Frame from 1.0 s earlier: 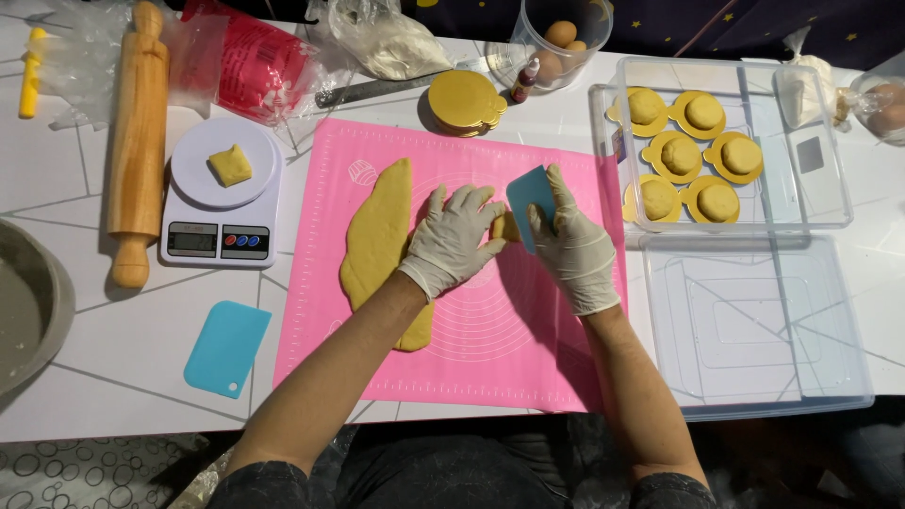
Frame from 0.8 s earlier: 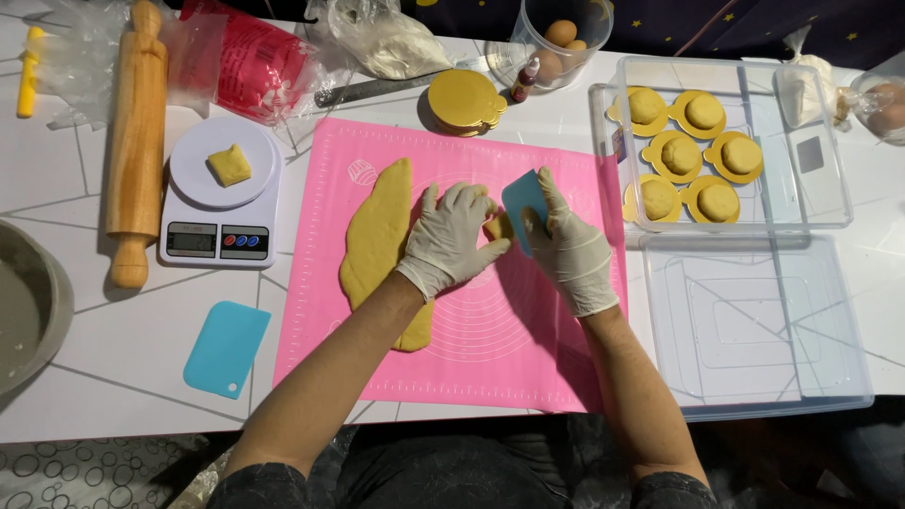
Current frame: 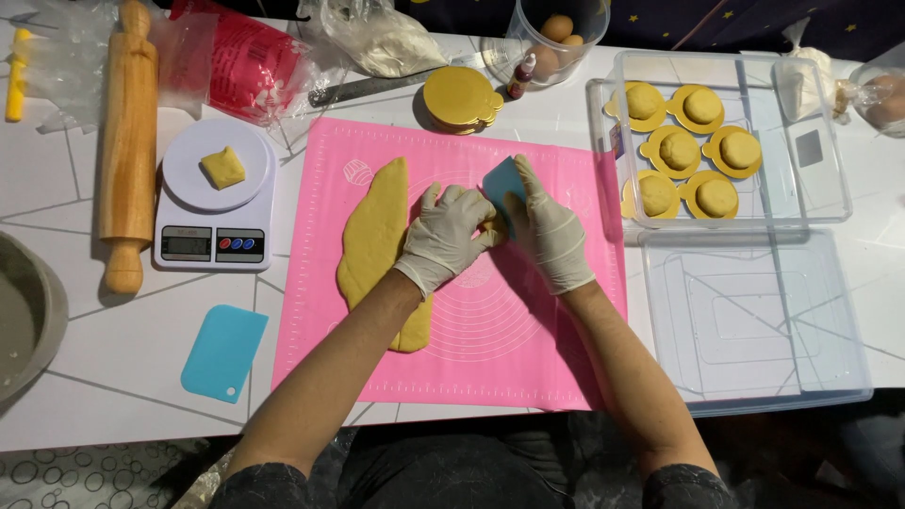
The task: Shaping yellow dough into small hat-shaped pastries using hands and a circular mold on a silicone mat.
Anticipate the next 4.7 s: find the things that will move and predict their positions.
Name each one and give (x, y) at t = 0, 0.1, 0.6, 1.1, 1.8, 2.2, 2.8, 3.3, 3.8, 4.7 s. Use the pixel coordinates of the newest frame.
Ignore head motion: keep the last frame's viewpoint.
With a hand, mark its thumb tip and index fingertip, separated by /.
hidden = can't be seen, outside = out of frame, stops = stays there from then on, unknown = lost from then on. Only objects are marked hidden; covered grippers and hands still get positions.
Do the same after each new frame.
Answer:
blue plastic dough scraper: (503, 188) (500, 185) (510, 200) (579, 162) (560, 166) stops
small yellow dough piece: (488, 226) (487, 227) (485, 222) (486, 203) (218, 161) stops
small oblong yellow dough piece: (496, 217) (496, 217) (496, 217) (496, 217) (496, 217) (496, 217) (488, 206) (482, 202) (482, 203) (208, 143)
left hand: (496, 236)/(490, 220) (494, 238)/(490, 221) (496, 231)/(487, 217) (496, 225)/(490, 203) (223, 172)/(219, 170) (411, 180)/(411, 150) (496, 211)/(492, 192) (492, 204)/(478, 193) (477, 205)/(488, 167) (231, 141)/(217, 134)
right hand: (508, 200)/(516, 157) (506, 198)/(514, 154) (509, 211)/(524, 180) (577, 149)/(588, 136) (568, 160)/(573, 143) stops

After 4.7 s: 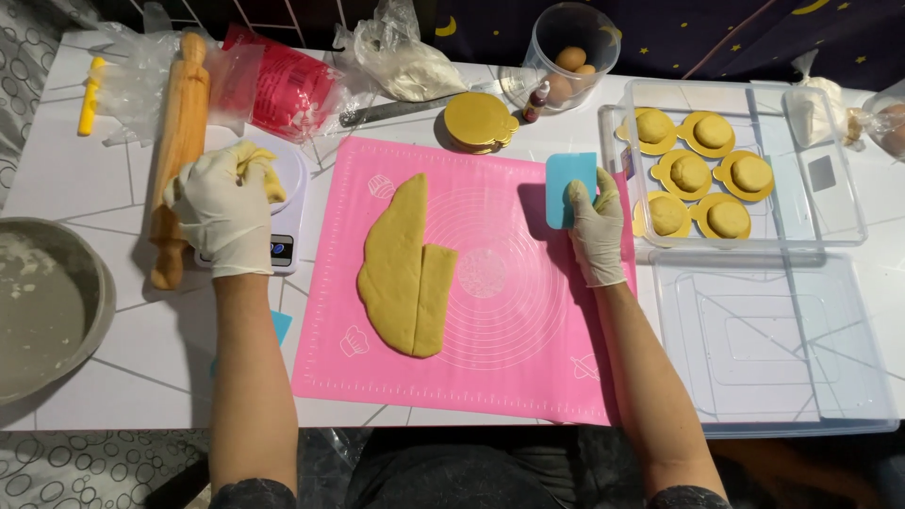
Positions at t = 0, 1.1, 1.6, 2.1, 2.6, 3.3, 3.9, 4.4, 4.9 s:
blue plastic dough scraper: (570, 188) (569, 188) (567, 188) (567, 190) (531, 205) (506, 199) (563, 190) stops
small oblong yellow dough piece: (254, 158) (253, 174) (261, 170) (335, 169) (493, 223) (492, 231) (378, 167) (259, 156) (260, 174)
left hand: (272, 157)/(260, 151) (464, 234)/(456, 198) (287, 169)/(258, 149) (356, 168)/(346, 163) (501, 230)/(495, 217) (490, 236)/(494, 231) (386, 169)/(382, 161) (270, 163)/(271, 167) (485, 229)/(473, 193)
right hand: (576, 178)/(589, 165) (575, 178)/(587, 166) (573, 180)/(586, 167) (574, 185)/(588, 170) (533, 216)/(553, 178) (513, 212)/(519, 171) (566, 184)/(575, 168) stops

